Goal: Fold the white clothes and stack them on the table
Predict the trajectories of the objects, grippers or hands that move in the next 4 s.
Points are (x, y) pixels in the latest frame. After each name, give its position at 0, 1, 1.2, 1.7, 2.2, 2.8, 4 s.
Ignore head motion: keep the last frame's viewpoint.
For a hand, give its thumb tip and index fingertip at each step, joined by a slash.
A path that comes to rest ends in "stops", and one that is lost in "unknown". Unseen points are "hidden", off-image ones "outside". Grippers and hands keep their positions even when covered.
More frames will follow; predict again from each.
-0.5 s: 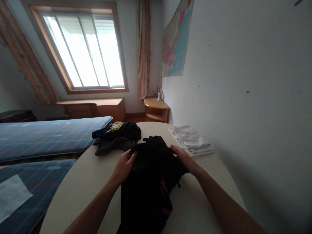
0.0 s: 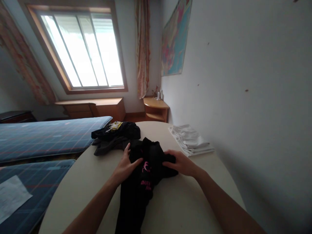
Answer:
black T-shirt with pink lettering: (145, 175) (144, 177) (145, 173) (144, 168) (145, 171) (153, 186) (152, 183)
left hand: (140, 157)/(130, 143) (140, 163)/(137, 169) (134, 155)/(129, 160) (127, 150)/(126, 148) (134, 167)/(138, 160) (142, 167)/(142, 152) (144, 159)/(142, 156)
right hand: (163, 164)/(162, 157) (166, 168)/(164, 163) (174, 152)/(171, 150) (179, 147)/(178, 135) (174, 144)/(175, 136) (172, 152)/(167, 147) (173, 148)/(173, 145)

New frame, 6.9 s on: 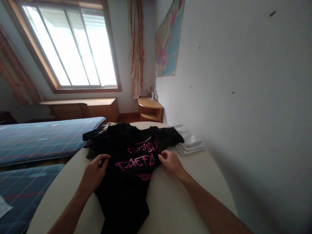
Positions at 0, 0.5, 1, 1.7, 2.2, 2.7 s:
left hand: (108, 160)/(109, 158) (106, 162)/(99, 147) (98, 161)/(90, 150) (101, 166)/(99, 166) unknown
right hand: (159, 156)/(160, 158) (179, 144)/(180, 141) (176, 150)/(180, 141) (176, 151)/(184, 143) (185, 144)/(184, 147) (181, 151)/(180, 141)

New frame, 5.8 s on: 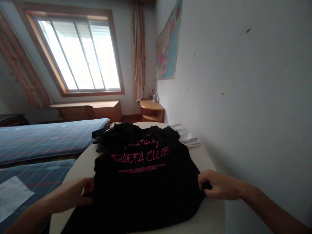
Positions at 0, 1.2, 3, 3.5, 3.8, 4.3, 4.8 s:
black T-shirt with pink lettering: (141, 174) (143, 174) (146, 174) (145, 170) (146, 165) (147, 166) (147, 167)
right hand: (208, 191)/(201, 195) (193, 226)/(190, 223) (186, 153)/(187, 151) (167, 132)/(167, 130) (181, 118)/(183, 119) (182, 125)/(184, 121) (176, 143)/(177, 144)

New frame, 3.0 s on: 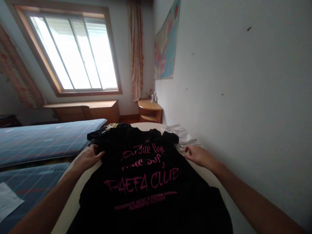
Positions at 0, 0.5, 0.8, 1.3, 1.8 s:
black T-shirt with pink lettering: (144, 179) (143, 174) (144, 168) (145, 169) (145, 171)
left hand: (104, 151)/(99, 148) (110, 137)/(110, 135) (102, 126)/(99, 125) (131, 144)/(135, 136) (155, 213)/(170, 188)
right hand: (185, 156)/(186, 153) (166, 134)/(166, 132) (180, 119)/(182, 120) (181, 127)/(182, 122) (175, 145)/(176, 146)

